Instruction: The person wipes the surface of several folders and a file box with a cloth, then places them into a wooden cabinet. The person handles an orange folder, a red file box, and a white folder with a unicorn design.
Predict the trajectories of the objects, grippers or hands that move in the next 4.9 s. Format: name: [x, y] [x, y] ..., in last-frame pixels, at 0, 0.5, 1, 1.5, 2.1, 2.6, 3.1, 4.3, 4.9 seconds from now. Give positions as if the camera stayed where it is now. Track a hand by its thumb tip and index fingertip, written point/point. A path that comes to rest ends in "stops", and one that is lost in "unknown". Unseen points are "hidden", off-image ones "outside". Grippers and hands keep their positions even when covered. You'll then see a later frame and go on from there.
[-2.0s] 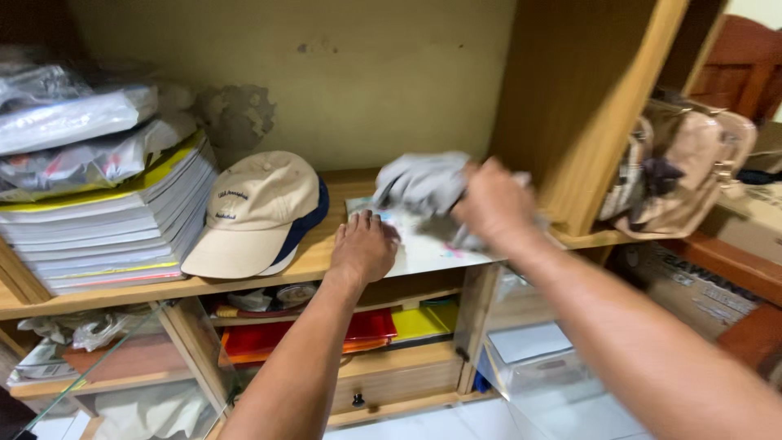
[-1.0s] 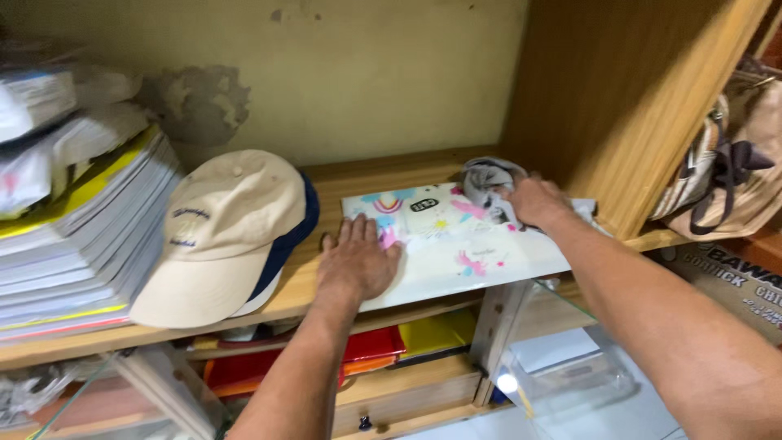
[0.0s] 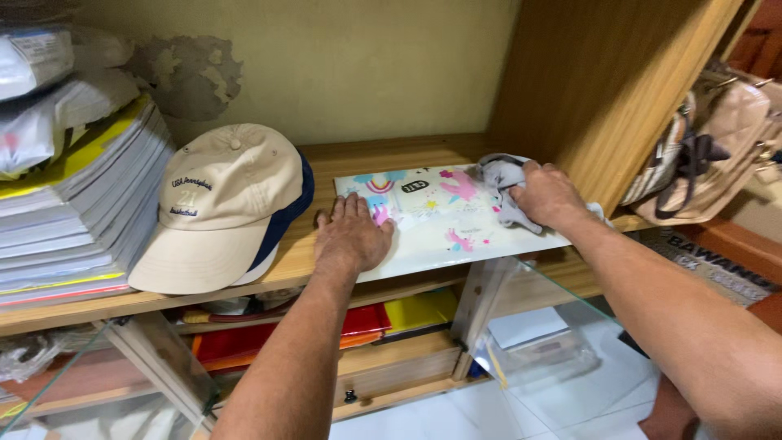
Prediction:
grey cloth: [516, 191] [441, 230] [525, 209] [553, 213] [367, 196] [478, 169] [425, 170] [385, 152] [546, 195]
right hand: [509, 187]/[529, 167] [440, 245]/[453, 212] [519, 211]/[538, 187] [562, 206]/[568, 194] [366, 199]/[373, 175] [480, 176]/[487, 170] [429, 188]/[434, 172] [390, 171]/[395, 162] [556, 203]/[558, 203]

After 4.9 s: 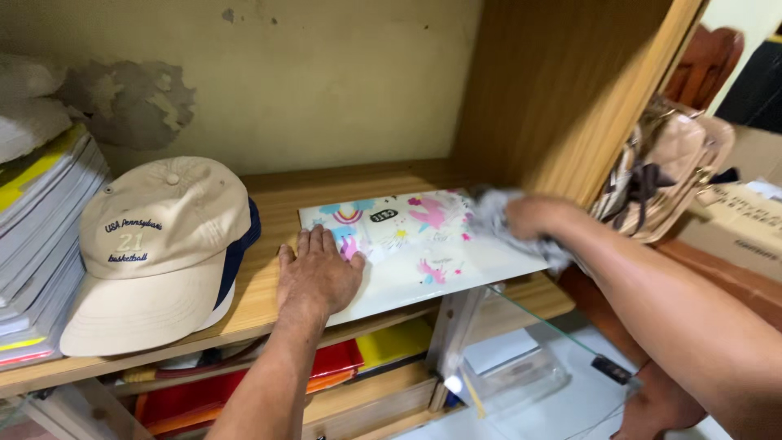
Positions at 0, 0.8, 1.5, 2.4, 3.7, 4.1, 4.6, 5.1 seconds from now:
grey cloth: [511, 220] [420, 263] [503, 230] [467, 217] [381, 271] [349, 269] [461, 244] [362, 228]
left hand: [357, 254]/[326, 229] [346, 246]/[333, 226] [367, 258]/[343, 234] [347, 253]/[326, 232] [312, 270]/[301, 251] [311, 283]/[305, 255] [321, 255]/[312, 245] [330, 263]/[318, 238]
right hand: [521, 229]/[523, 228] [445, 242]/[449, 232] [491, 185]/[506, 183] [459, 188]/[476, 193] [355, 226]/[336, 213] [366, 306]/[348, 259] [443, 183]/[438, 171] [329, 252]/[325, 230]

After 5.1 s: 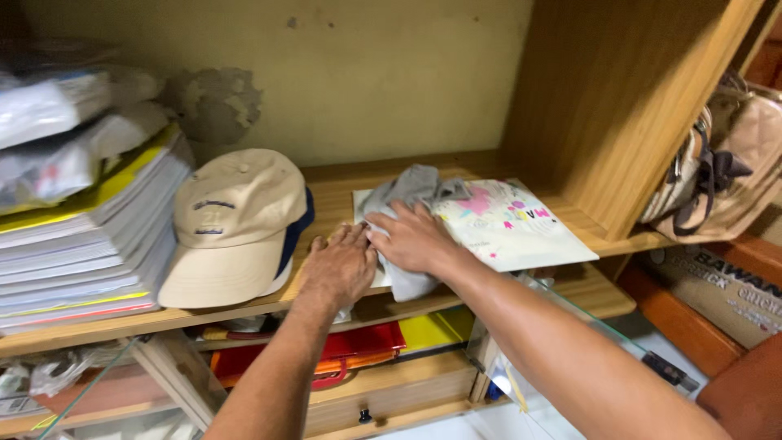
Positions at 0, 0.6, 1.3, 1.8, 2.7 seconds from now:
grey cloth: [407, 218] [539, 198] [487, 237] [556, 226] [399, 215]
left hand: [375, 249]/[365, 226] [401, 252]/[373, 224] [396, 261]/[369, 228] [399, 256]/[370, 223] [390, 259]/[366, 232]
right hand: [375, 239]/[372, 219] [526, 206]/[525, 187] [469, 253]/[454, 231] [542, 191]/[541, 174] [354, 229]/[356, 206]

